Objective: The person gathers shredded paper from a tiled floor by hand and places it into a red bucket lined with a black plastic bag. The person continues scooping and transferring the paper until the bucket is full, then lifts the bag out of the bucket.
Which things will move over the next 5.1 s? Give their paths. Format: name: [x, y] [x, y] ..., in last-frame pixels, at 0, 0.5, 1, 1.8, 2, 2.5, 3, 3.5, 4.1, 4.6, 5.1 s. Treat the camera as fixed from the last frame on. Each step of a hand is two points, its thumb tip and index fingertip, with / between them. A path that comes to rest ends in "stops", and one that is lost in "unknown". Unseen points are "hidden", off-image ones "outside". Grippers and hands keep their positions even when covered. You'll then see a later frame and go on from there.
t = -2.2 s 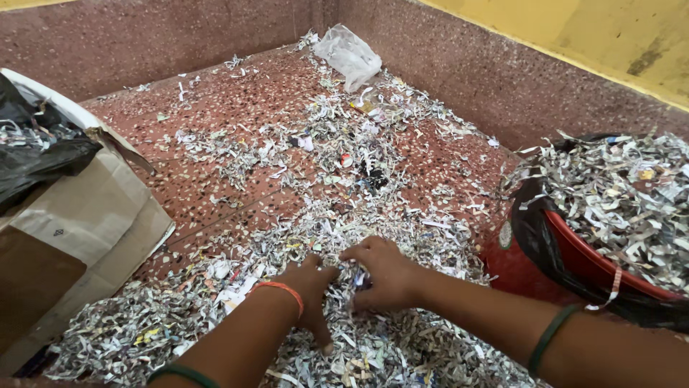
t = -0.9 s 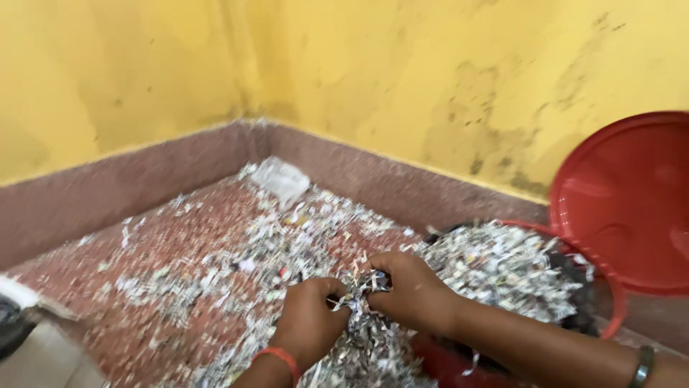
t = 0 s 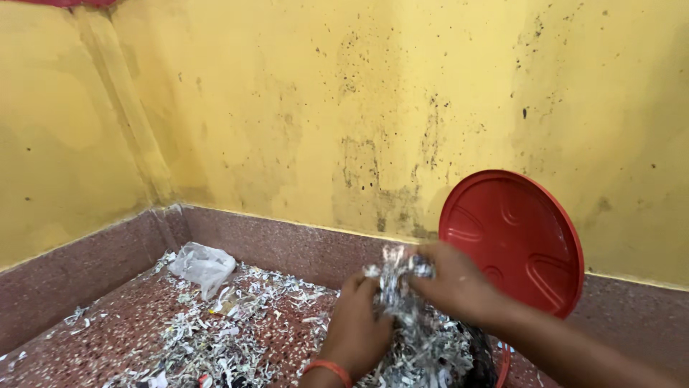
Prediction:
bunch of shredded paper: [398, 286] [391, 342] [390, 355] hidden hidden hidden hidden hidden hidden hidden hidden
left hand: [387, 315]/[376, 280] [381, 358]/[374, 332] [387, 387]/[370, 353] [385, 386]/[367, 334] outside/[337, 352] outside outside outside outside outside outside
right hand: [411, 283]/[405, 275] [400, 350]/[390, 315] [403, 372]/[395, 335] [407, 361]/[388, 313] [406, 342]/[386, 310] outside outside outside outside outside outside

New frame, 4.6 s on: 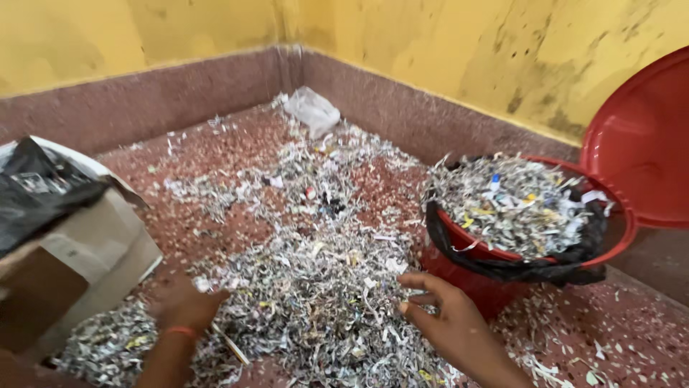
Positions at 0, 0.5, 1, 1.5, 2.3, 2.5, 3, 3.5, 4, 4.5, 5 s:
bunch of shredded paper: [129, 339] [207, 308] [319, 257] [356, 279] [373, 306] [384, 319] [390, 305] [390, 291] [387, 326] [410, 311] [495, 196]
left hand: [230, 292]/[179, 269] [258, 295]/[218, 292] [309, 272]/[300, 271] [340, 231]/[341, 239] [377, 367]/[364, 277] [373, 348]/[367, 293] [359, 281]/[363, 262] [371, 285]/[363, 261] [356, 332]/[375, 292] [380, 308]/[393, 295] [465, 202]/[481, 167]
right hand: [397, 302]/[399, 276] [391, 325]/[391, 313] [416, 308]/[420, 300] [438, 299]/[440, 288] [401, 354]/[408, 282] [401, 367]/[408, 296] [436, 321]/[432, 315] [435, 294]/[437, 278] [404, 335]/[407, 277] [418, 315]/[412, 288] [492, 208]/[482, 177]

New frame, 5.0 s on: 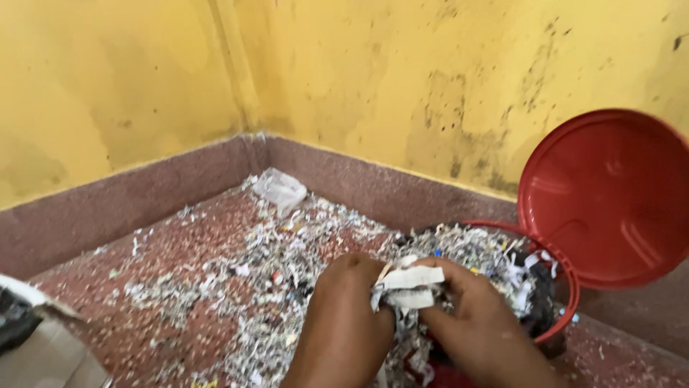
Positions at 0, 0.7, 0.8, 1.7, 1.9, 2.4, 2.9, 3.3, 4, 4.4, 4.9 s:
bunch of shredded paper: [407, 296] [454, 247] [455, 254] [443, 294] hidden hidden hidden hidden hidden hidden hidden
bunch of shredded paper: hidden hidden hidden hidden hidden hidden outside outside outside outside [416, 354]
left hand: [377, 308]/[390, 270] [472, 287]/[446, 236] [472, 295]/[453, 246] [419, 331]/[413, 283] [364, 353]/[351, 295] outside/[370, 362] [351, 385]/[350, 377] outside/[353, 368] outside [357, 387]/[360, 374] [391, 347]/[394, 326]
right hand: [413, 304]/[402, 272] [481, 280]/[471, 253] [477, 297]/[464, 270] [489, 330]/[470, 299] [429, 380]/[418, 347] outside outside outside/[412, 382] outside outside [415, 376]/[413, 349]

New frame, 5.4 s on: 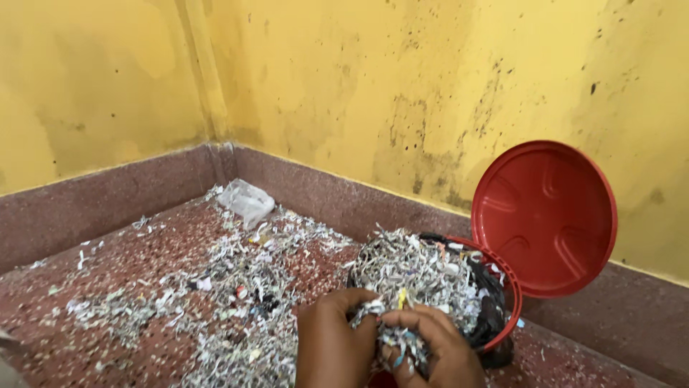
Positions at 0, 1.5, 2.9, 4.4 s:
bunch of shredded paper: [393, 329] [433, 283] [396, 289] [396, 296]
left hand: [369, 316]/[370, 291] [409, 298]/[413, 259] [398, 320]/[386, 264] [399, 327]/[385, 268]
right hand: [403, 358]/[390, 318] [479, 304]/[455, 279] [401, 298]/[400, 267] [400, 301]/[397, 269]

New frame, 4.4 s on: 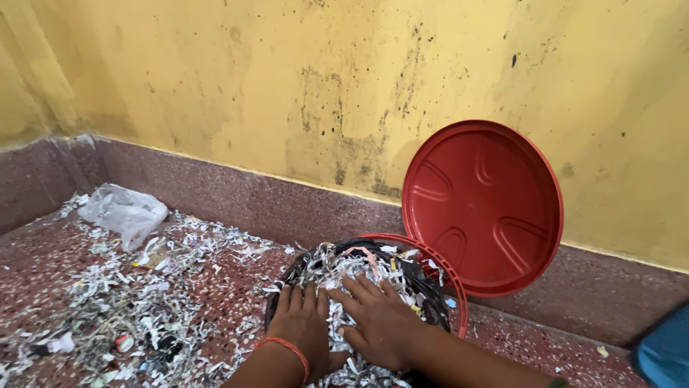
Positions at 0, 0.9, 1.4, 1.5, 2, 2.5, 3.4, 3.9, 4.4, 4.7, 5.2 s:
left hand: [345, 360]/[319, 288] outside/[152, 329] outside outside outside outside outside outside outside outside outside
right hand: [343, 332]/[334, 289] outside outside outside outside outside [487, 374]/[457, 314] outside outside outside outside

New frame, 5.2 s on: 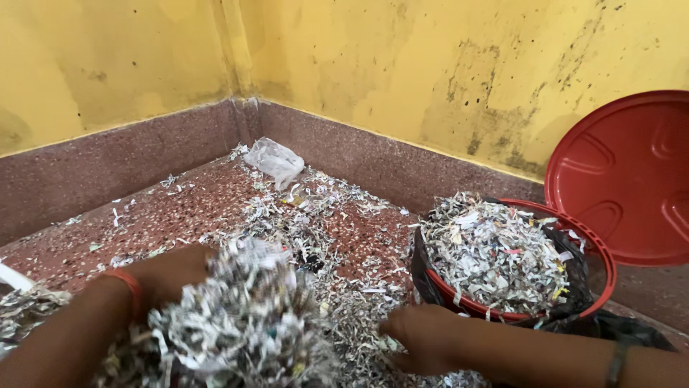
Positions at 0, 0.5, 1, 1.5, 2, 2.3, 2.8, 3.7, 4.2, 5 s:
large clump of shredded paper: [231, 323] [239, 275] [198, 320] [231, 332] [259, 230] [291, 227] [324, 223] [351, 311] stops
left hand: [211, 284]/[226, 267] [179, 232]/[185, 220] [154, 291]/[144, 281] [206, 362]/[178, 352] [199, 253]/[195, 265] [188, 238]/[192, 251] [233, 237]/[207, 234] [329, 292]/[329, 243] [416, 282]/[414, 243] [339, 319]/[314, 269]
right hand: [399, 362]/[390, 339] [368, 319]/[369, 299] [346, 320]/[348, 300] [285, 362]/[299, 314] [334, 193]/[339, 192] [399, 138]/[379, 153] [407, 129]/[401, 147] [429, 249]/[418, 232] [524, 232]/[520, 215] [389, 311]/[379, 279]

